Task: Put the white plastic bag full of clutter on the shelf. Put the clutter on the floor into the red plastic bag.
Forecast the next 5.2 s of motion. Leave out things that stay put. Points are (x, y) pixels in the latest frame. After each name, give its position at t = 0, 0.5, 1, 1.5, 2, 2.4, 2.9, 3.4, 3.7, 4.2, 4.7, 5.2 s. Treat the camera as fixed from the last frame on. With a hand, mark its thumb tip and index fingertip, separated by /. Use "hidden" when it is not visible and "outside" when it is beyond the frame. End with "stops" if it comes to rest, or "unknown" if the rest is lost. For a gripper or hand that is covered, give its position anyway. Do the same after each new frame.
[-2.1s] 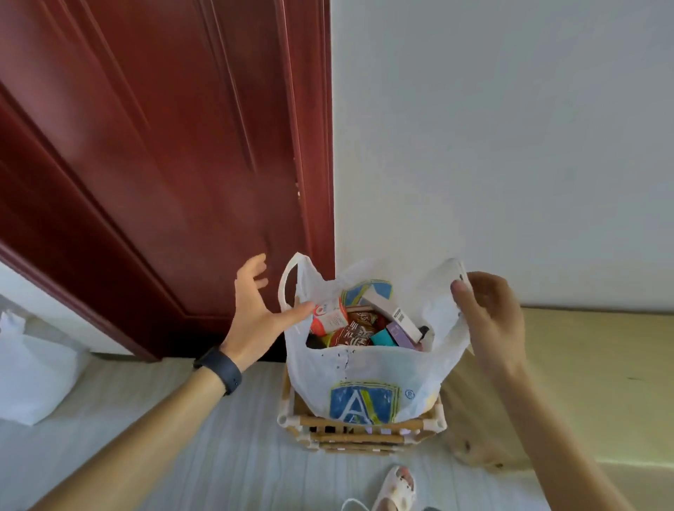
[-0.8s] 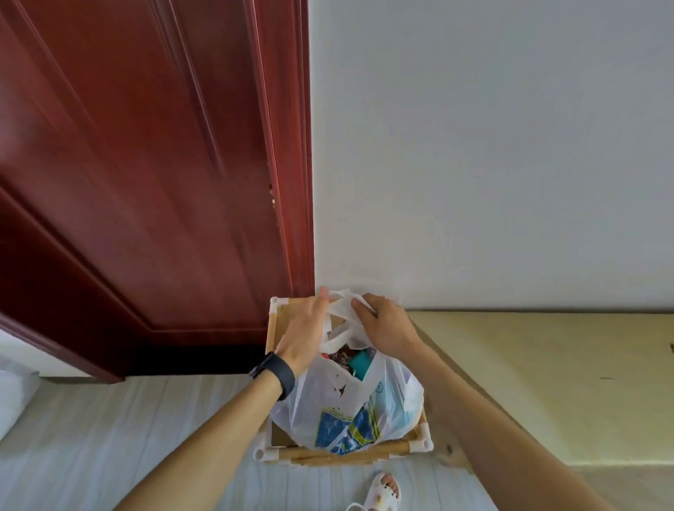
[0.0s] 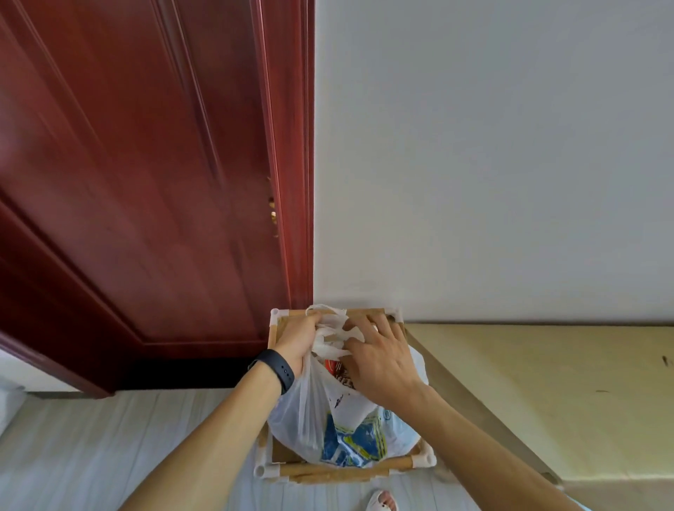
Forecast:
white plastic bag with blue logo, full of clutter: (345, 406) (351, 392) (351, 398) (344, 415) (346, 398) (348, 391) (369, 438) hidden hidden hidden hidden hidden
left hand: (322, 316)/(328, 322) (272, 369)/(283, 361) (287, 378)/(289, 361) (346, 315)/(351, 275) (352, 379)/(341, 351) (351, 367)/(341, 344) (461, 359)/(445, 317) unknown
right hand: (346, 357)/(349, 352) (413, 325)/(418, 351) (391, 333)/(397, 345) (367, 335)/(370, 309) (374, 357)/(379, 333) (370, 362)/(379, 335) (606, 440)/(607, 399) unknown

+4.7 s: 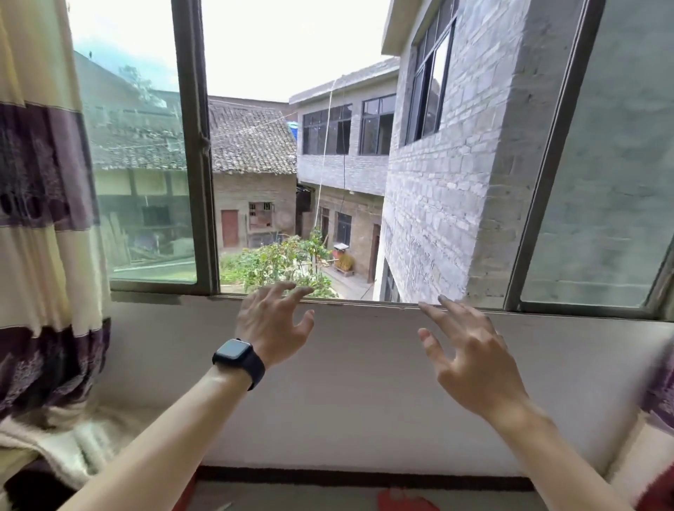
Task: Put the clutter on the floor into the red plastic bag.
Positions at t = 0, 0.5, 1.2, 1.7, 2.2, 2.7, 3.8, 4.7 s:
red plastic bag: (406, 503) (406, 503) (406, 503) (406, 503) outside outside outside outside
left hand: (312, 313)/(312, 285) (343, 315)/(341, 302) (356, 397)/(352, 392) outside/(360, 509) outside outside outside outside
right hand: (424, 335)/(422, 302) (407, 328)/(404, 311) (406, 403)/(404, 398) (408, 503)/(416, 492) outside outside/(364, 496) (382, 495)/(376, 495) (392, 510)/(383, 510)

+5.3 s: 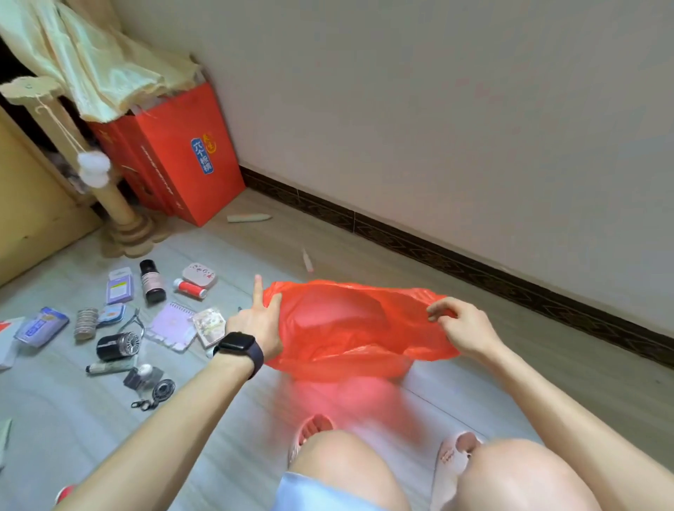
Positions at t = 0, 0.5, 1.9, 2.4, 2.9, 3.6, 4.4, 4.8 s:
red plastic bag: (353, 331) (366, 335) (369, 350) (376, 350) stops
green panda pump bottle: hidden hidden (141, 465) (141, 465) (141, 465) (141, 465) (189, 379) (264, 304)
green patterned hand cream tube: hidden hidden hidden hidden outside (81, 495) (120, 421) (172, 313)
left hand: (273, 333)/(280, 292) (342, 324)/(348, 310) (322, 345)/(337, 316) (306, 272)/(309, 242) (10, 424)/outside outside/(94, 501) (127, 419)/(129, 411) (179, 309)/(185, 309)
right hand: (448, 322)/(425, 314) (414, 322)/(413, 304) (407, 350)/(386, 317) (345, 293)/(331, 275) (138, 326)/(102, 294) (139, 459)/(115, 438) (183, 392)/(184, 366) (250, 311)/(257, 292)

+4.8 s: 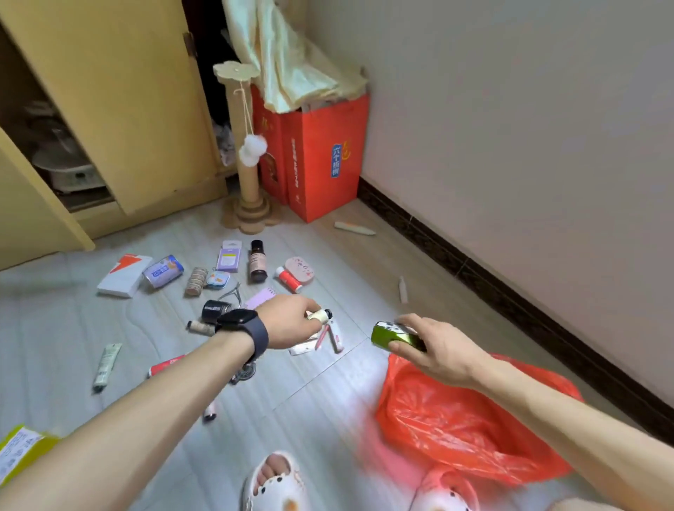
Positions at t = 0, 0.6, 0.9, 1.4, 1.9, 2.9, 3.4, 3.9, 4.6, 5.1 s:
green panda pump bottle: (394, 336) (467, 412) (431, 382) (421, 381) stops
green patterned hand cream tube: (317, 316) (365, 365) (383, 385) (409, 411) stops
small pink bottle with black cap: (210, 412) (210, 412) (210, 412) (210, 412) (210, 412) (277, 381) (312, 365) (435, 405) hidden hidden
white and pink utility cutters: (332, 334) (332, 334) (332, 334) (332, 334) (332, 334) (377, 375) (410, 405) (477, 428) hidden hidden
left hand: (325, 316)/(324, 314) (430, 397)/(428, 383) (421, 400)/(425, 390) (378, 336)/(377, 325) (236, 355)/(239, 326) (239, 407)/(235, 390) (318, 367)/(312, 361) (433, 396)/(430, 385) (370, 334)/(393, 307) (147, 472)/(136, 428)
right hand: (392, 343)/(395, 323) (472, 403)/(480, 406) (440, 375)/(442, 370) (455, 355)/(444, 343) (361, 334)/(344, 312) (338, 346)/(339, 343) (396, 379)/(389, 381) (467, 420)/(471, 426) (436, 390)/(428, 370) (261, 363)/(245, 344)

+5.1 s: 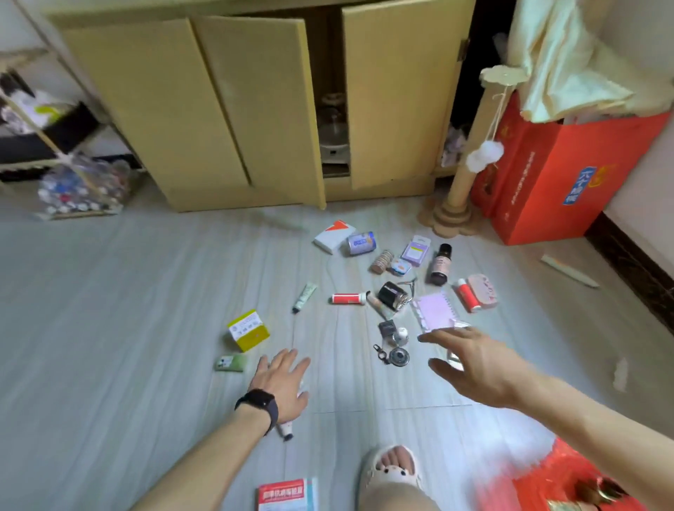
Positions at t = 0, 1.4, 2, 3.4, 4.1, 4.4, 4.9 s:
red, white and teal medicine box: (286, 495) (407, 401) (463, 353) hidden hidden hidden hidden
cream-colored tube with black cap: (285, 429) (284, 412) (403, 351) hidden hidden hidden hidden
small white spray bottle: (281, 388) (281, 388) (281, 388) (281, 388) (281, 388) (281, 388) (304, 381)
black keychain with round and square charms: (393, 353) (393, 353) (393, 353) (393, 353) (393, 353) (393, 353) (378, 349)
left hand: (306, 392)/(308, 355) (275, 420)/(277, 404) (400, 360)/(398, 343) (556, 430)/(575, 397) (297, 338)/(302, 303) (281, 372)/(284, 350) (295, 379)/(303, 371)
right hand: (430, 359)/(419, 335) (409, 386)/(425, 391) (461, 341)/(474, 330) outside/(643, 487) (416, 350)/(404, 323) (398, 381)/(388, 357) (376, 374)/(371, 353)

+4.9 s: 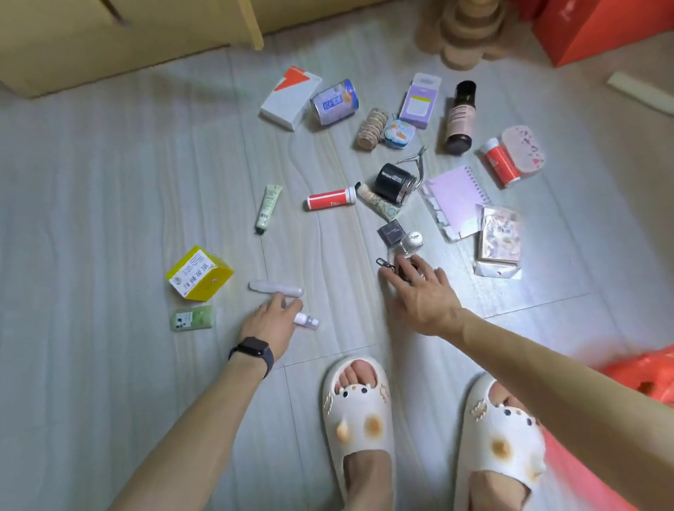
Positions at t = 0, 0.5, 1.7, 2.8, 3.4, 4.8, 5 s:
small white spray bottle: (302, 319) (347, 298) outside hidden hidden hidden hidden
black keychain with round and square charms: (394, 263) (407, 313) outside stops
slim translucent white case: (275, 288) (275, 288) (275, 288) (275, 288) (275, 288) (402, 258) (566, 263)
small square bottle with round white cap: (412, 242) (412, 242) (412, 242) (412, 242) (412, 242) (587, 399) outside
left hand: (291, 320)/(298, 306) (347, 300)/(342, 291) outside (670, 405)/outside (356, 229)/(358, 200) (418, 263)/(416, 247) (569, 275)/(554, 257)
right hand: (397, 298)/(386, 269) (430, 327)/(426, 323) outside outside (568, 288)/(554, 251) (592, 397)/(592, 392) outside

